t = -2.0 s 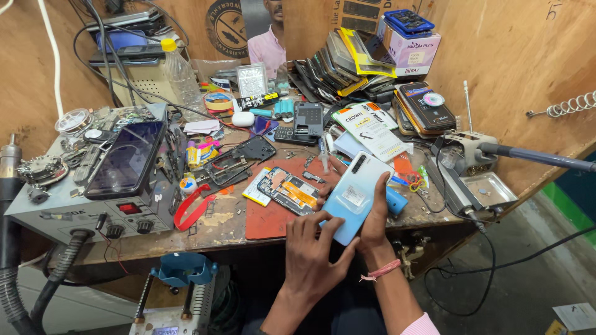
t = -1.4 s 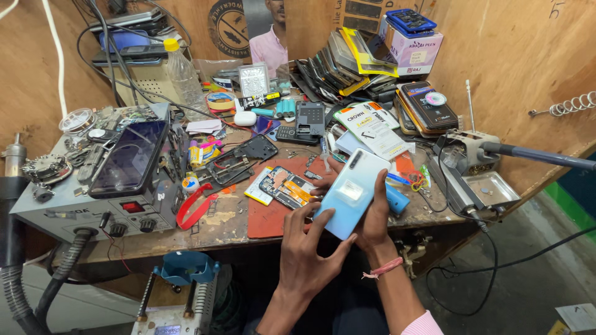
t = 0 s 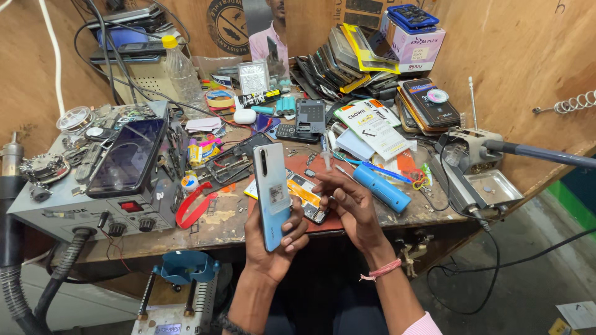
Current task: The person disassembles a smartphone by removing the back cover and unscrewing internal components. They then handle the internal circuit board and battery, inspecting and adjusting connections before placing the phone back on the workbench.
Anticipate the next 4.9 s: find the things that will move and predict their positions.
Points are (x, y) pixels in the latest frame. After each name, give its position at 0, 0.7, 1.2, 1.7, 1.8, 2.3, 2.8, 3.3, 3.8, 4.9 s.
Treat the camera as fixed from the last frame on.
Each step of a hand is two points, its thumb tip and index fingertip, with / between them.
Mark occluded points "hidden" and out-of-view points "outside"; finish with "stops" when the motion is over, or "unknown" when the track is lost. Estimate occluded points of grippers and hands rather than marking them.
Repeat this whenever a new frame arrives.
white and blue gradient smartphone: (273, 195) (263, 188) (92, 248) (74, 266) (66, 269) (77, 255) (76, 257) (37, 287) (91, 260) (101, 275)
opened phone chassis with orange flex cable: (304, 195) (304, 195) (304, 195) (304, 195) (304, 195) (304, 195) (304, 195) (304, 195) (304, 195) (293, 187)
left hand: (261, 193)/(297, 206) (261, 199)/(261, 179) (36, 254)/(73, 234) (11, 284)/(52, 240) outside/(44, 234) outside/(81, 225) (6, 264)/(69, 228) outside/(30, 239) (13, 293)/(99, 230) (20, 305)/(126, 247)
right hand: (338, 193)/(320, 179) (342, 190)/(322, 177) (348, 187)/(328, 175) (347, 187)/(325, 175) (347, 187)/(325, 175) (347, 185)/(325, 174) (349, 186)/(326, 176) (352, 187)/(328, 176) (331, 191)/(327, 177) (285, 210)/(287, 185)

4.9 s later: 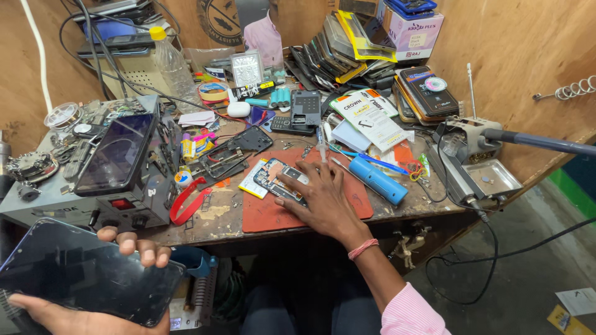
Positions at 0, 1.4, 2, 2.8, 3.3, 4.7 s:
white and blue gradient smartphone: (91, 273) (235, 191) (274, 193) (294, 185) (258, 190) (236, 206)
opened phone chassis with orange flex cable: (284, 181) (288, 183) (301, 182) (294, 178) (290, 176) (280, 182)
left hand: (7, 305)/(116, 245) (195, 174)/(251, 177) (273, 176)/(272, 173) (285, 182)/(285, 170) (236, 186)/(243, 177) (224, 192)/(224, 185)
right hand: (279, 204)/(282, 178) (281, 198)/(293, 171) (285, 207)/(289, 192) (306, 194)/(300, 187) (300, 195)/(299, 184) (286, 202)/(304, 166)

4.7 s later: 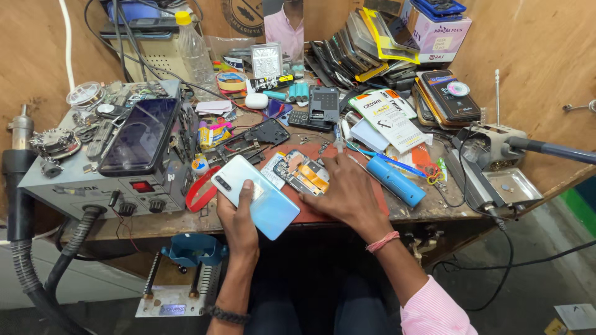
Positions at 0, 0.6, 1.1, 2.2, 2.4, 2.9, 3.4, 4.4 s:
white and blue gradient smartphone: (256, 196) (258, 197) (257, 198) (243, 229) (243, 225) (246, 178) (254, 178) (261, 183)
opened phone chassis with orange flex cable: (305, 175) (304, 176) (310, 166) (374, 115) (379, 98) stops
white phone battery with yellow edges: (273, 170) (273, 170) (273, 170) (273, 170) (273, 170) (267, 146) (352, 86) (332, 95)
left hand: (246, 182)/(245, 174) (247, 182)/(247, 176) (247, 183)/(246, 175) (239, 206)/(235, 194) (236, 205)/(235, 196) (237, 163)/(236, 157) (240, 161)/(242, 156) (249, 174)/(251, 166)
right hand: (305, 196)/(325, 161) (301, 198)/(328, 174) (302, 189)/(334, 158) (367, 133)/(394, 110) (347, 144)/(370, 104) (267, 172)/(283, 139) (364, 83)/(366, 85) (321, 158)/(321, 154)

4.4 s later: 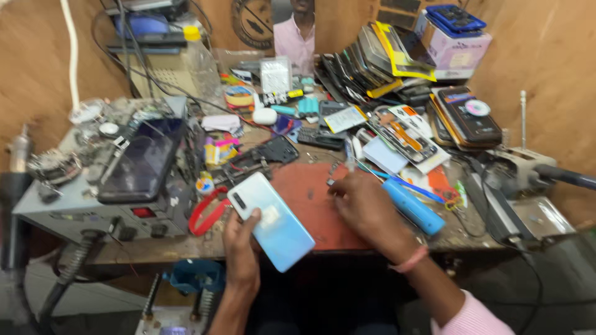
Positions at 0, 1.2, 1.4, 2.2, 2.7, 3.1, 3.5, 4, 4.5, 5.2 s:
white and blue gradient smartphone: (271, 221) (333, 193) (337, 194) (338, 195) (333, 212) (334, 215) (337, 210) (360, 203) (356, 203) (354, 211)
left hand: (258, 212)/(261, 201) (339, 211)/(333, 194) (325, 201)/(319, 199) (347, 220)/(340, 202) (345, 193)/(334, 182) (333, 187)/(332, 184) (336, 200)/(333, 194) (366, 237)/(353, 190) (367, 235)/(350, 189) (335, 203)/(338, 188)
right hand: (336, 193)/(336, 188) (361, 191)/(332, 186) (360, 192)/(332, 188) (362, 200)/(339, 185) (345, 217)/(329, 206) (352, 221)/(328, 213) (355, 215)/(333, 205) (364, 199)/(339, 209) (374, 199)/(339, 200) (383, 200)/(330, 205)

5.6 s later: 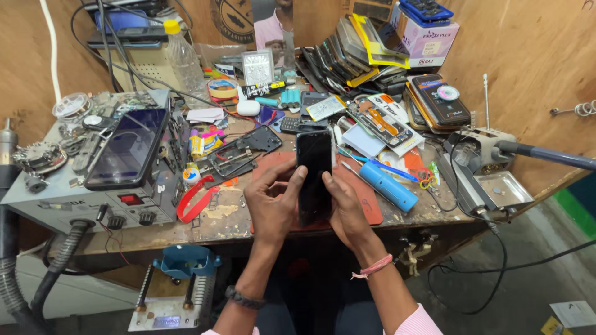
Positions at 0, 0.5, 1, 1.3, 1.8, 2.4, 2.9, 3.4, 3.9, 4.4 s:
white and blue gradient smartphone: (315, 177) (328, 173) (326, 175) (344, 176) (380, 169) (411, 184) stops
left hand: (302, 172)/(296, 159) (327, 198)/(323, 167) (325, 200)/(324, 172) (289, 204)/(293, 190) (233, 187)/(228, 175) (335, 131)/(328, 128) (354, 130)/(343, 131) (365, 114)/(361, 125) (353, 135)/(363, 131) (362, 132)/(370, 113)
right hand: (328, 176)/(311, 170) (340, 166)/(319, 186) (340, 172)/(319, 184) (349, 190)/(322, 171) (370, 188)/(352, 152) (392, 193)/(391, 161) (397, 193)/(400, 159) stops

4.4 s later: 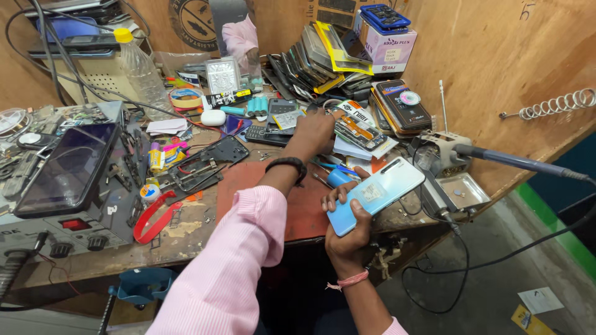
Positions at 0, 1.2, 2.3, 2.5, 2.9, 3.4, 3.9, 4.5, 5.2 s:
white and blue gradient smartphone: (375, 195) (281, 183) (277, 185) (275, 186) (274, 189) (282, 185) (280, 185) (277, 187) (274, 190)
small black pin tool: hidden (248, 185) (252, 188) (249, 188) (249, 189) (233, 185) (248, 171) hidden hidden
left hand: (329, 140)/(335, 121) (249, 181)/(252, 178) (247, 183)/(248, 180) (246, 183)/(249, 183) (247, 185)/(250, 188) (236, 183)/(240, 186) (245, 172)/(250, 174) (244, 169)/(250, 177) (245, 169)/(251, 179)
right hand: (356, 203)/(358, 170) (271, 206)/(289, 173) (266, 208)/(292, 166) (265, 211)/(291, 169) (267, 214)/(289, 167) (268, 205)/(296, 164) (267, 209)/(294, 165) (266, 213)/(292, 167) (265, 214)/(288, 169)

